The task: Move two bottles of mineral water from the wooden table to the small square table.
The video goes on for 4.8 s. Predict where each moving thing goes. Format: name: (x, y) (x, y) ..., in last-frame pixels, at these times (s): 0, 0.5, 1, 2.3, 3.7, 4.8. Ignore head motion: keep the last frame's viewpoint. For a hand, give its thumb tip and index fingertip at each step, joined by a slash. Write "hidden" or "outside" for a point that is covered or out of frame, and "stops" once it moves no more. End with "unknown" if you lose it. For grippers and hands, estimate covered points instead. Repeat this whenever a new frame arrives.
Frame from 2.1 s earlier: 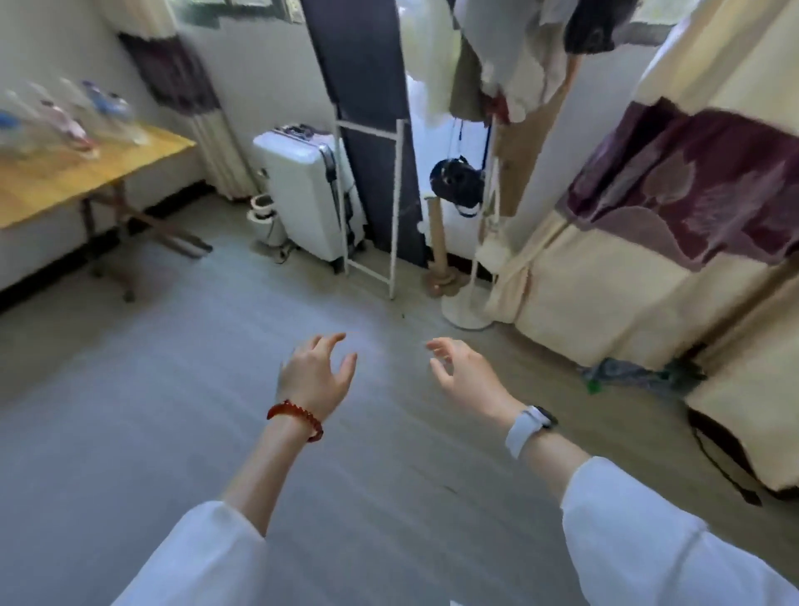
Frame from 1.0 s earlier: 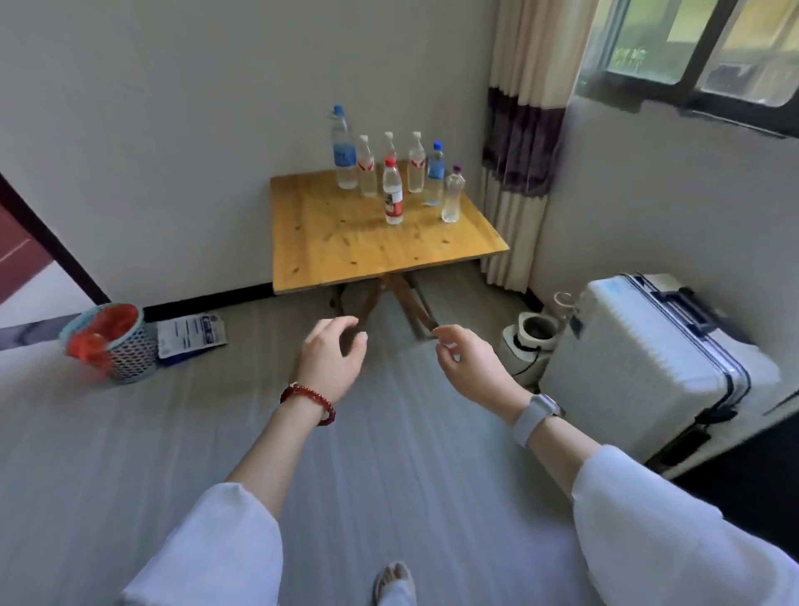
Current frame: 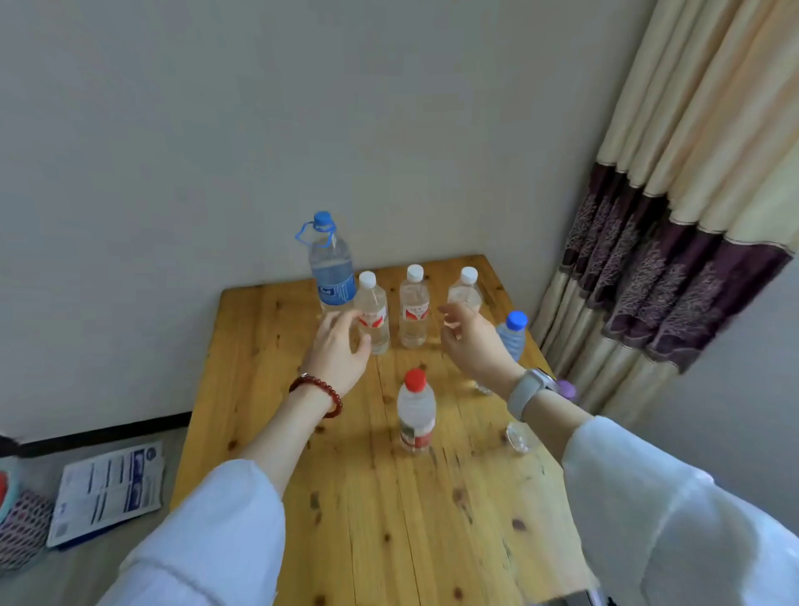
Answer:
white-capped water bottle with red label: (372, 314) (375, 315) (363, 319) outside hidden hidden
white-capped water bottle with red label: (415, 307) (409, 308) (409, 321) outside hidden hidden
left hand: (367, 334)/(361, 311) (378, 283)/(372, 270) (366, 288)/(363, 284) unknown
right hand: (447, 329)/(442, 310) (407, 280)/(406, 267) (409, 284)/(412, 277) unknown

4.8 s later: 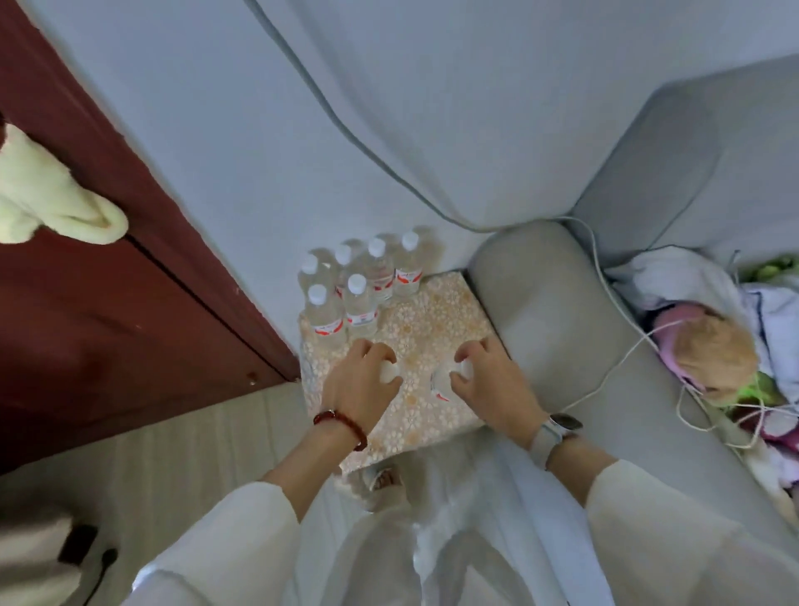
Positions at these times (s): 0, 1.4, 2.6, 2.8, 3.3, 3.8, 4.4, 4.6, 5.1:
white-capped water bottle with red label: (388, 374) (392, 291) stops
white-capped water bottle with red label: (447, 380) (416, 287) (423, 283) stops
left hand: (397, 374)/(390, 357) (392, 299)/(385, 281) (334, 321)/(314, 310) (258, 452)/(231, 446) unknown
right hand: (453, 370)/(458, 354) (419, 274)/(418, 265) (375, 295)/(363, 281) (313, 393)/(294, 373) unknown

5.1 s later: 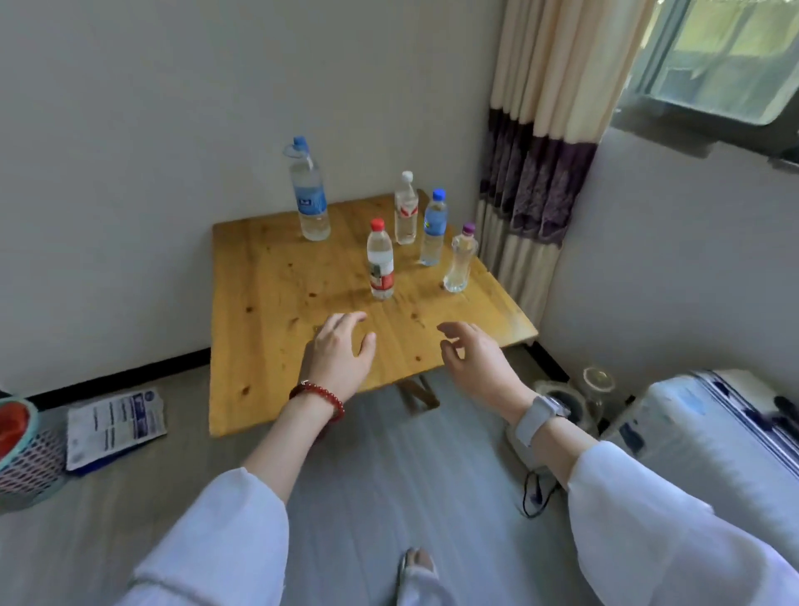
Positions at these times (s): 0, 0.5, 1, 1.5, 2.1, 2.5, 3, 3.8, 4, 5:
white-capped water bottle with red label: (406, 210) (406, 210) (402, 207) (392, 221) (414, 239) (483, 279) outside hidden hidden hidden
red-capped water bottle: (381, 260) (381, 260) (381, 260) (380, 255) (383, 251) (452, 264) outside hidden hidden hidden
left hand: (371, 328)/(367, 312) (369, 190)/(365, 183) (371, 183)/(368, 180) (392, 220)/(387, 217) (390, 227)/(389, 223) (465, 245)/(465, 247) outside unknown
right hand: (444, 338)/(438, 323) (424, 203)/(420, 198) (404, 181)/(401, 168) (395, 196)/(394, 194) (419, 211)/(419, 207) (496, 256)/(500, 252) outside unknown

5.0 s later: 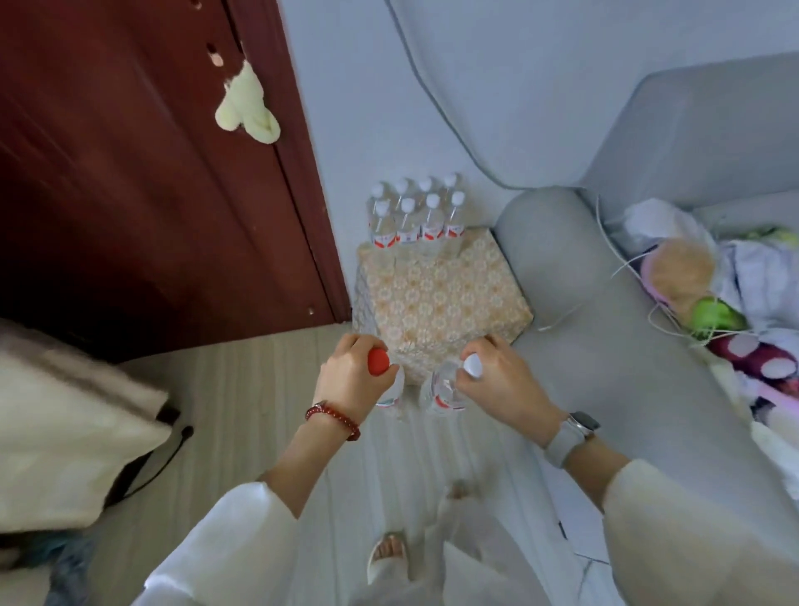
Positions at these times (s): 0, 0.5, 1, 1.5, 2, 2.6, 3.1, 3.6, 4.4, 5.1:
white-capped water bottle with red label: (448, 386) (447, 238) (414, 224) (406, 222) (409, 222) (406, 221) (408, 213) (428, 218) hidden hidden
red-capped water bottle: (387, 380) (405, 267) (391, 254) (388, 253) (391, 252) (390, 253) (387, 247) (386, 255) stops
left hand: (395, 362)/(384, 347) (412, 254)/(404, 247) (399, 241)/(387, 234) (388, 242)/(385, 228) (391, 239)/(387, 226) (391, 239)/(386, 228) (390, 229)/(376, 214) (318, 318)/(296, 319) unknown
right hand: (462, 366)/(467, 358) (447, 244)/(449, 240) (413, 231)/(413, 227) (409, 230)/(408, 222) (410, 228)/(412, 221) (410, 228)/(409, 221) (411, 222)/(410, 210) (353, 290)/(337, 288) unknown

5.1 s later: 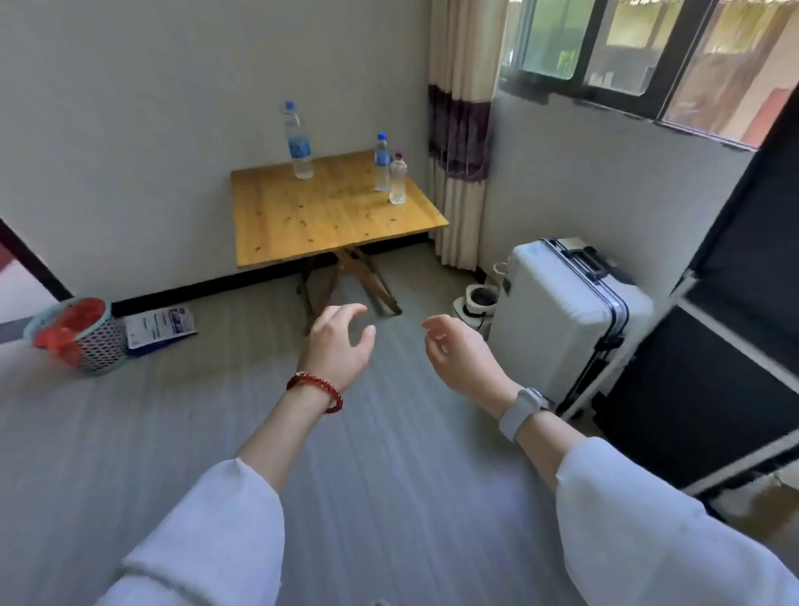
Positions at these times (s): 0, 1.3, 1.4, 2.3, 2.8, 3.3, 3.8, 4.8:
small blue-capped water bottle: (382, 162) (382, 162) (382, 162) (397, 164) (457, 211) (512, 385) outside hidden
purple-capped clear bottle: (397, 180) (397, 180) (396, 178) (423, 172) (463, 232) (483, 439) outside hidden
left hand: (371, 330)/(366, 313) (369, 149)/(367, 144) (375, 146)/(372, 136) (400, 151)/(402, 147) (459, 203)/(467, 200) (524, 389)/(544, 395) outside unknown
right hand: (431, 342)/(426, 328) (395, 156)/(395, 147) (397, 158)/(396, 155) (425, 159)/(428, 158) (470, 221)/(477, 220) (491, 433)/(503, 442) outside unknown

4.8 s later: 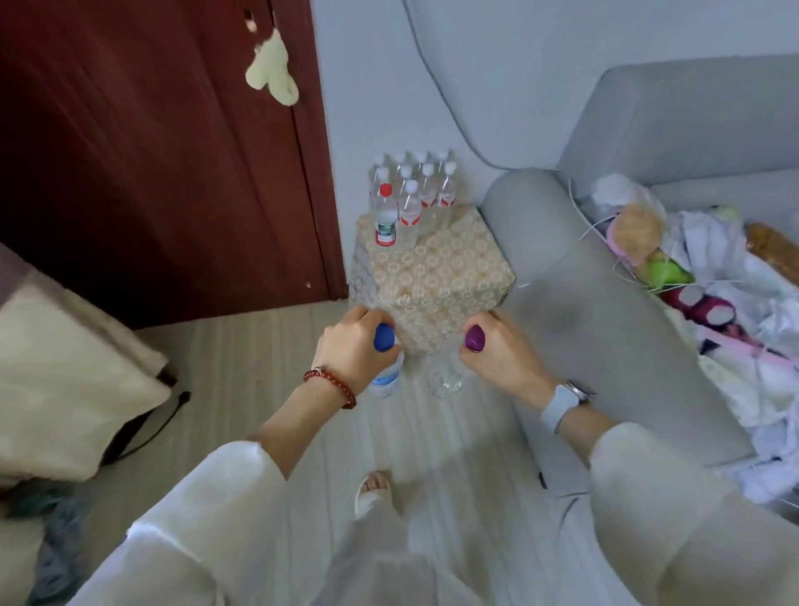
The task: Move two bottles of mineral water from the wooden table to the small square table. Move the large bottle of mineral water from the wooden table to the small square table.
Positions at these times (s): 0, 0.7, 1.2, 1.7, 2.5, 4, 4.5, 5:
small blue-capped water bottle: (386, 362) (450, 176) (445, 173) (442, 173) (452, 164) hidden hidden hidden
purple-capped clear bottle: (454, 364) (473, 193) (453, 188) (451, 185) (472, 161) hidden hidden hidden
left hand: (397, 345)/(389, 326) (449, 201)/(440, 194) (439, 206)/(434, 190) (438, 204)/(433, 192) (313, 296)/(291, 295) unknown
right hand: (463, 351)/(467, 337) (474, 193)/(477, 189) (451, 195)/(453, 191) (452, 194)/(449, 186) (333, 257)/(319, 263) unknown

